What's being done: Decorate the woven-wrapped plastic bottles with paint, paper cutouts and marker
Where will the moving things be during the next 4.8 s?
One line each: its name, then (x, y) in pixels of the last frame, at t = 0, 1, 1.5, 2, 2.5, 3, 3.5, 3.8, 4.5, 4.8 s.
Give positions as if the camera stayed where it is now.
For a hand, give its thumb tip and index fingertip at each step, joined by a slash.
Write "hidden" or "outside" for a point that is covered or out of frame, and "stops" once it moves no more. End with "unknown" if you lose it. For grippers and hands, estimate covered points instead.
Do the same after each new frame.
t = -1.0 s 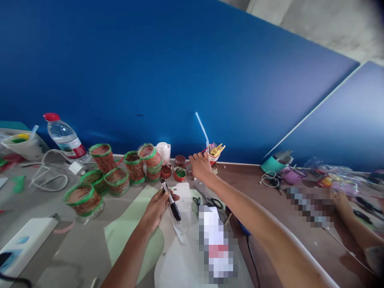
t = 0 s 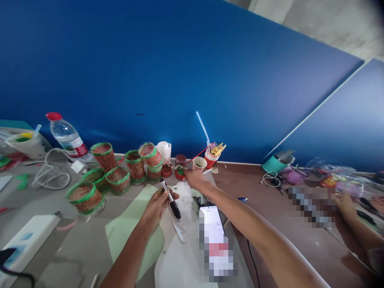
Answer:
black and white marker: (170, 198) (170, 199) (169, 198) (168, 198) (170, 197) (171, 199) (174, 201) (175, 203) (180, 205) (180, 206)
black marker cap: (176, 210) (176, 211) (174, 210) (174, 209) (176, 209) (178, 212) (180, 215) (179, 222) (182, 223) (184, 229)
small pot of green paint: (180, 174) hidden hidden hidden (190, 171) stops
small pot of brown paint: (166, 171) (166, 171) (169, 171) (174, 171) stops
left hand: (171, 189)/(171, 191) (170, 190)/(171, 192) (169, 189)/(170, 191) (168, 189)/(169, 191) (167, 188)/(170, 189) (169, 190)/(172, 190) (170, 192)/(174, 191) (174, 195)/(177, 195) (178, 199)/(182, 200) (179, 199)/(184, 201)
right hand: (189, 178)/(185, 175) (175, 173)/(171, 170) (174, 172)/(169, 170) (179, 173)/(174, 168) (194, 191)/(192, 195) (195, 200)/(200, 205) (183, 215)/(185, 213) (172, 217)/(176, 222) (175, 222)/(178, 231) (188, 222)/(180, 231)

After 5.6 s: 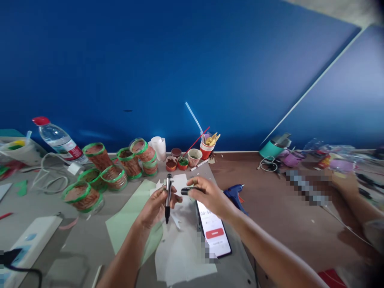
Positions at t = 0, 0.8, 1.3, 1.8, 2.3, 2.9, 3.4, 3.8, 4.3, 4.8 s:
black and white marker: (169, 198) (172, 203) (175, 205) (174, 196) (215, 196) (227, 221) (225, 220) (221, 198) (214, 183) (188, 214)
black marker cap: (187, 191) (185, 179) (183, 180) (179, 172) (223, 221) (216, 244) (214, 241) (209, 215) (205, 198) (192, 244)
smartphone with lit screen: (212, 226) (212, 226) (212, 226) (212, 226) (212, 226) (210, 223) (209, 222) (205, 199) (201, 184) (204, 186)
left hand: (168, 191)/(175, 191) (172, 195)/(182, 197) (176, 199)/(184, 202) (170, 195)/(180, 205) (168, 189)/(170, 184) (170, 194)/(171, 185) (171, 194)/(172, 186) (172, 194)/(173, 187) (171, 194)/(172, 187) (168, 193)/(171, 187)
right hand: (187, 192)/(184, 187) (181, 170)/(183, 177) (178, 173)/(182, 179) (168, 188)/(174, 193) (209, 205)/(207, 197) (208, 238)/(219, 219) (208, 239)/(218, 215) (204, 214)/(213, 194) (199, 199)/(209, 180) (185, 236)/(181, 214)

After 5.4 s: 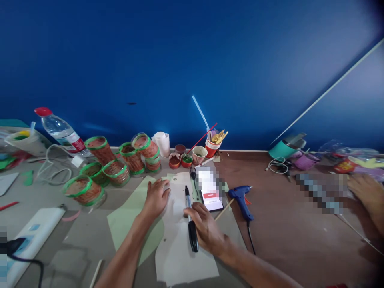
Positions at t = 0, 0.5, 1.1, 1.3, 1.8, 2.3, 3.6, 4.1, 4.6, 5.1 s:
black and white marker: (190, 214) (191, 205) (206, 195) (203, 183) (198, 186) (200, 192) (199, 195) stops
black marker cap: (193, 237) (192, 227) (223, 218) (222, 196) (216, 192) (217, 197) (215, 195) (214, 194) (212, 196) (210, 197)
left hand: (167, 189)/(170, 183) (177, 209)/(178, 197) (176, 205)/(178, 196) (174, 204)/(178, 195) (172, 205)/(177, 193) (172, 204)/(175, 190) (175, 208)/(176, 184) (174, 209)/(176, 184) (173, 205)/(175, 183) (172, 205)/(175, 183)
right hand: (193, 223)/(182, 213) (195, 210)/(183, 205) (202, 203)/(198, 187) (200, 186)/(200, 180) (196, 184)/(194, 182) (190, 191)/(194, 189) (186, 193)/(188, 195) stops

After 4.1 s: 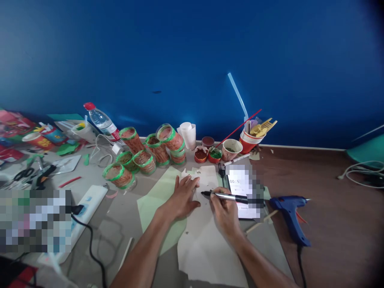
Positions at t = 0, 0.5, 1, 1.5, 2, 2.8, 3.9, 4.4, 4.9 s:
black marker cap: (248, 200) (245, 201) (243, 203) (242, 203) (242, 204) (242, 204) (240, 205) (241, 203) (246, 207)

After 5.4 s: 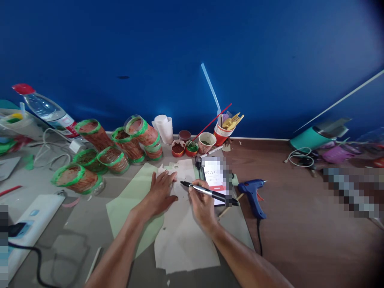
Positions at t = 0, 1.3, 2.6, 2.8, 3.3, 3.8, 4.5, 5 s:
black and white marker: (205, 190) (204, 190) (204, 189) (204, 189) (208, 192) (206, 195) (200, 194) (198, 195)
black marker cap: (223, 198) (219, 194) (218, 191) (218, 194) (228, 205) (215, 211) (203, 212) (195, 213)
left hand: (173, 196)/(177, 174) (173, 196)/(177, 174) (173, 196)/(177, 174) (174, 196)/(177, 174) (172, 195)/(177, 174) (172, 194)/(176, 174) (171, 189)/(176, 174) (172, 187)/(172, 170)
right hand: (191, 186)/(192, 188) (191, 187)/(191, 188) (192, 188)/(192, 188) (192, 187)/(191, 187) (194, 185)/(194, 183) (197, 183)/(195, 175) stops

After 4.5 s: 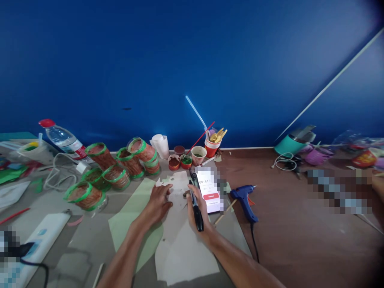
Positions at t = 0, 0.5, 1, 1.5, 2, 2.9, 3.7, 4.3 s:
black and white marker: (196, 202) (194, 204) (194, 203) (195, 202) (196, 201) (194, 204) (182, 203) (180, 203)
black marker cap: (199, 219) (192, 222) (196, 223) (199, 224) (199, 223) (193, 222) (180, 224) (179, 223)
small white paper cutout: (178, 189) (178, 190) (177, 190) (179, 189) (179, 188) (177, 186) (156, 178) (155, 178)
left hand: (169, 201)/(174, 186) (170, 198)/(170, 182) (169, 191)/(165, 179) (175, 195)/(174, 196) (180, 199)/(179, 196) (177, 193)/(175, 194) (160, 183)/(160, 183) (158, 183)/(160, 183)

